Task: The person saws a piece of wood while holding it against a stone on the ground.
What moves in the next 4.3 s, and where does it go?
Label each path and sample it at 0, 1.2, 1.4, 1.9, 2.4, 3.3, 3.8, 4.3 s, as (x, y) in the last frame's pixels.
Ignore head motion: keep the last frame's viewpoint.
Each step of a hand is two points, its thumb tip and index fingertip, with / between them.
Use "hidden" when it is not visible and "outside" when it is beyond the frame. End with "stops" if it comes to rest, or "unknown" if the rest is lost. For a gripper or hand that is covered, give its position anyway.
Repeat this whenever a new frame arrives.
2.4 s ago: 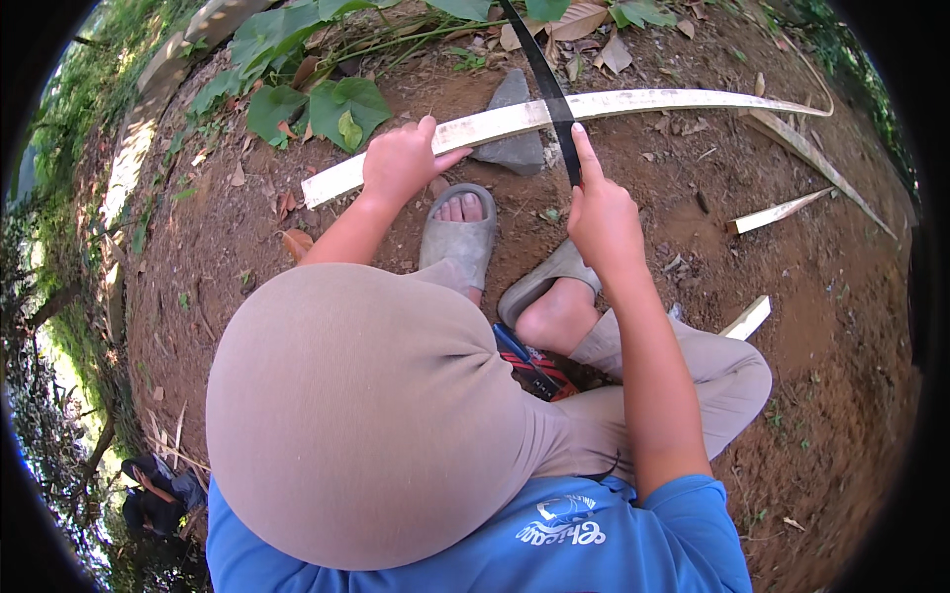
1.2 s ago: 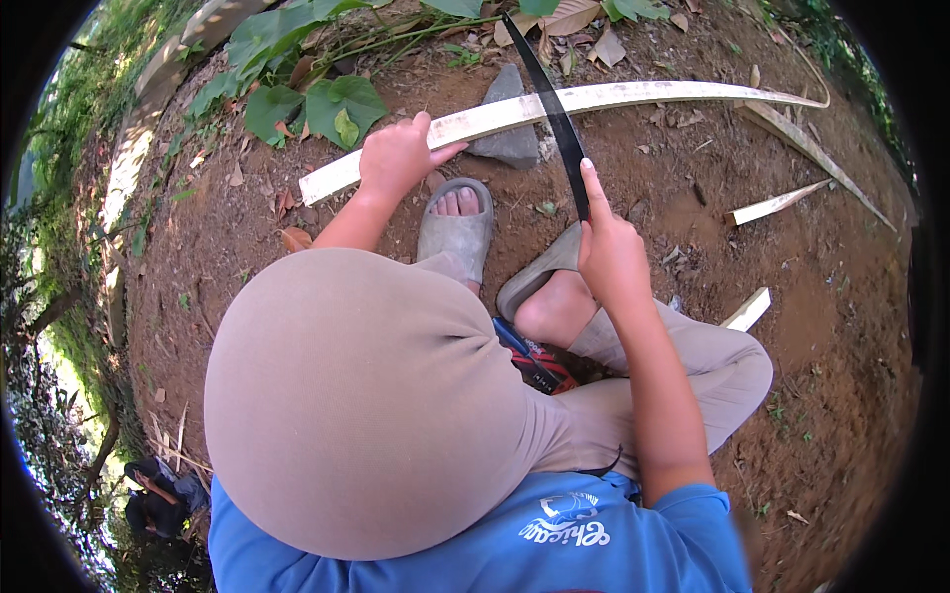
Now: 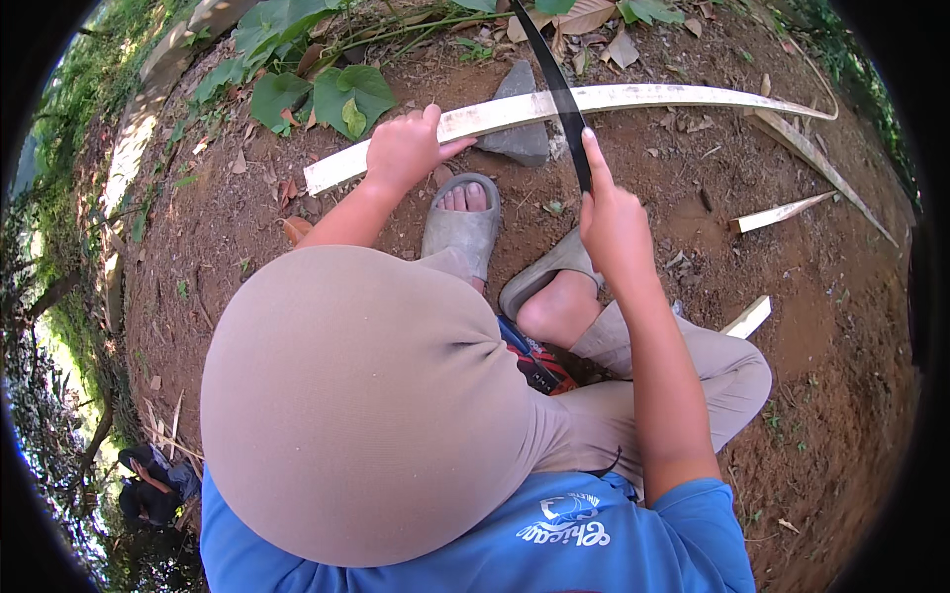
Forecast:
hand saw with red handle: (572, 126) (567, 104) (568, 111) (584, 89) (557, 90) (565, 120) stops
right hand: (593, 200)/(593, 134) (586, 157)/(609, 99) (595, 185)/(615, 182) (609, 156)/(606, 158) (574, 165)/(573, 195) (590, 203)/(582, 231) stops

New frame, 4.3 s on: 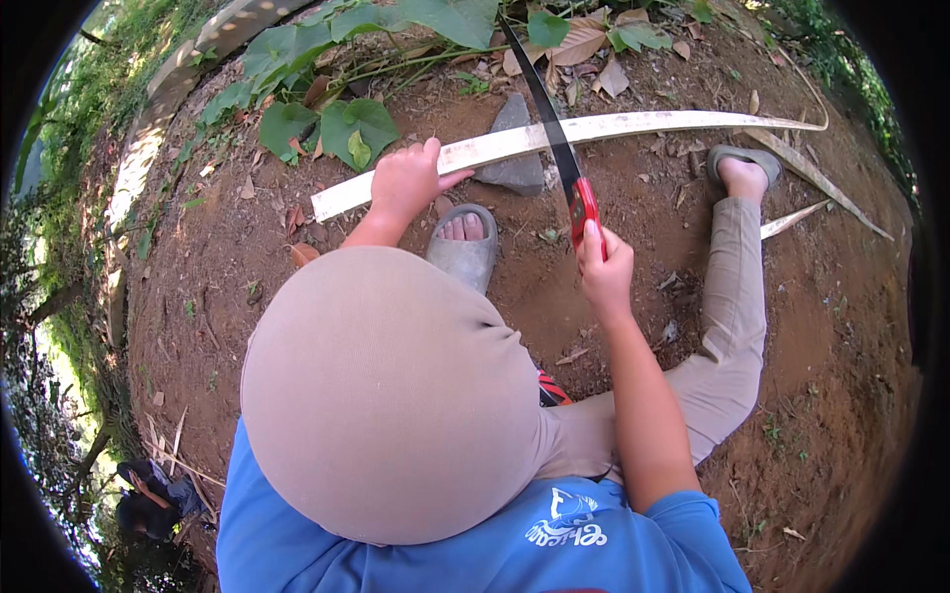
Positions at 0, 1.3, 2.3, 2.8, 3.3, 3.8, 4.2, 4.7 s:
hand saw with red handle: (560, 145) (605, 150) (569, 139) (559, 141) (555, 144) (553, 142) (558, 157) (562, 158)
long pale tapered wood strip: (534, 136) (554, 128) (550, 152) (541, 156) stops
left hand: (468, 173)/(428, 161) (456, 173)/(419, 151) (450, 205)/(435, 186) stops
right hand: (586, 225)/(580, 253) (627, 246)/(616, 275) (584, 225)/(578, 242) (581, 207)/(584, 241) (583, 203)/(582, 239) (579, 198)/(580, 239) (589, 222)/(590, 263) (592, 219)/(591, 261)

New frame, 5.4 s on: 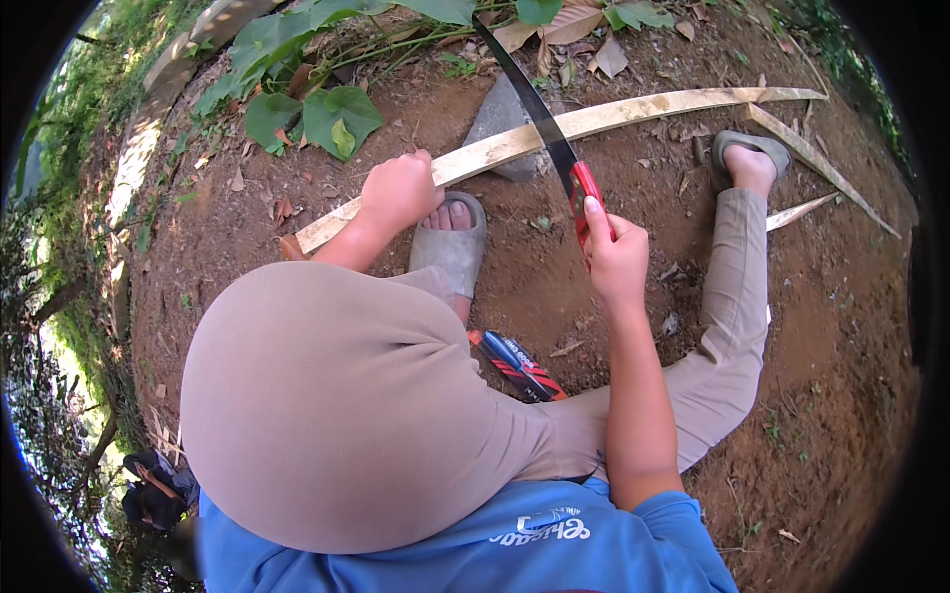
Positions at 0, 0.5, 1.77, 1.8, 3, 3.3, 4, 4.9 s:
hand saw with red handle: (554, 141) (540, 125) (553, 148) (554, 145) (570, 167) (572, 203) (529, 92) (527, 95)
right hand: (587, 202)/(588, 248) (568, 179)/(576, 227) (590, 214)/(596, 263) (589, 214)/(596, 264) (606, 250)/(611, 300) (602, 290)/(609, 332) (560, 151)/(557, 193) (551, 139)/(556, 185)

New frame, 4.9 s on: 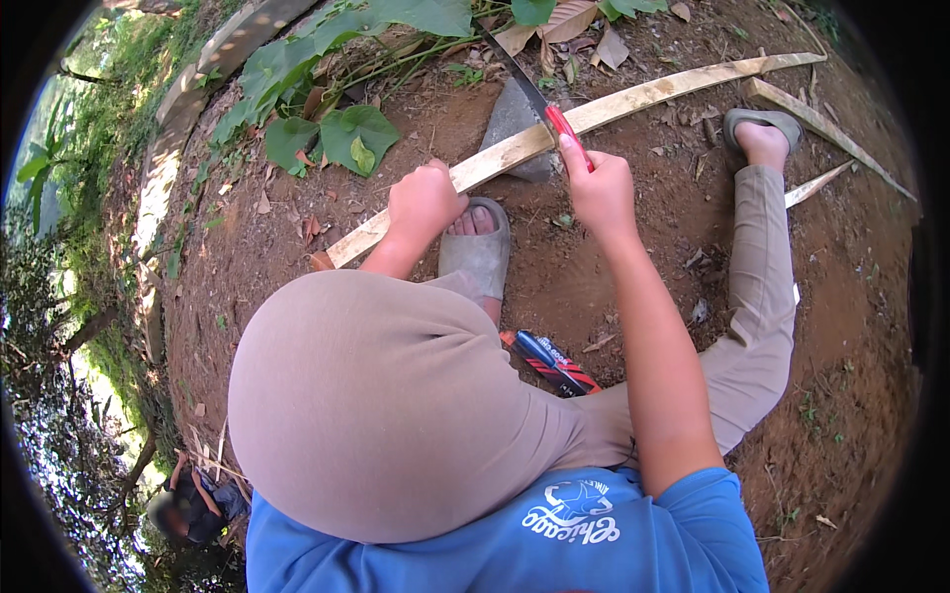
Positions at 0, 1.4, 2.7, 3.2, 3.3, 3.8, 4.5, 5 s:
hand saw with red handle: (533, 96) (584, 162) (583, 129) (632, 149) (613, 142) (578, 118) (547, 105) (587, 101)
long pale tapered wood strip: (537, 138) (539, 135) (551, 128) (552, 121) (548, 122) (534, 115) (534, 116) (558, 107)
left hand: (458, 197)/(436, 181) (456, 198)/(437, 180) (452, 196)/(429, 177) (450, 196)/(429, 177) (450, 195)/(432, 176) (453, 174)/(438, 153) (456, 171)/(442, 151) (444, 173)/(431, 156)
right hand: (561, 137)/(572, 182) (629, 222)/(637, 272) (619, 186)/(617, 229) (634, 260)/(652, 268) (620, 255)/(637, 262) (587, 215)/(600, 227) (586, 172)/(588, 199) (592, 175)/(613, 190)

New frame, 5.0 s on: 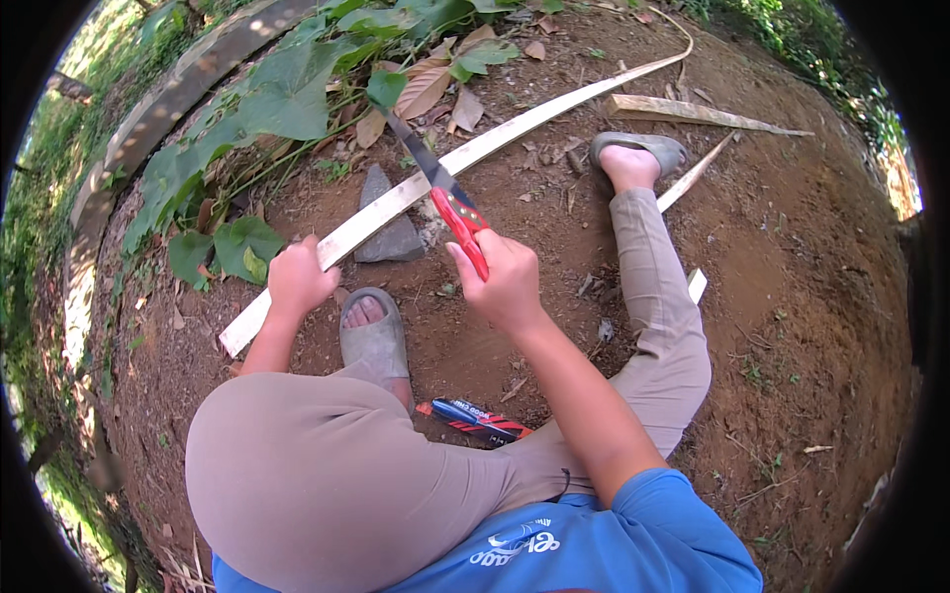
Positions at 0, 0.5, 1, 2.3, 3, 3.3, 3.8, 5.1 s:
hand saw with red handle: (439, 178) (489, 111) (477, 103) (517, 135) (520, 123) (504, 143) (437, 189) (418, 197)
long pale tapered wood strip: (423, 182) (436, 175) (424, 183) (450, 199) (436, 204) (432, 206) (430, 205) (424, 207)
left hand: (330, 269)/(315, 255) (331, 270)/(313, 254) (331, 271)/(313, 257) (354, 250)/(317, 234) (380, 253)/(340, 241) (381, 252)/(343, 240) (382, 253)/(343, 248) (402, 241)/(358, 234)
right hand: (456, 247)/(479, 255) (548, 150)/(546, 126) (535, 116)/(521, 85) (536, 174)/(533, 160) (589, 165)/(575, 135) (547, 188)/(543, 153) (480, 258)/(479, 224) (456, 258)/(456, 217)

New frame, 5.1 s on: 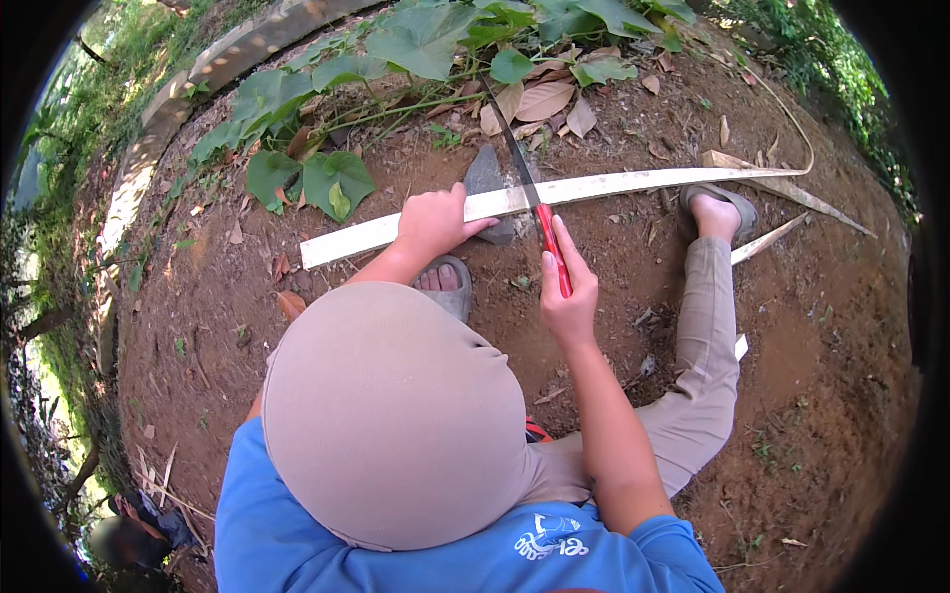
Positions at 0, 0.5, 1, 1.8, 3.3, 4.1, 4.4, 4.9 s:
hand saw with red handle: (528, 185) (545, 235) (559, 259) (571, 265) (525, 169) (559, 230) (527, 163) (524, 172)
right hand: (548, 252)/(558, 215) (572, 317)/(583, 273) (585, 324)/(596, 277) (610, 343)/(612, 302) (553, 224)/(557, 189) (588, 320)/(599, 274) (555, 228)/(561, 193) (552, 229)/(557, 196)

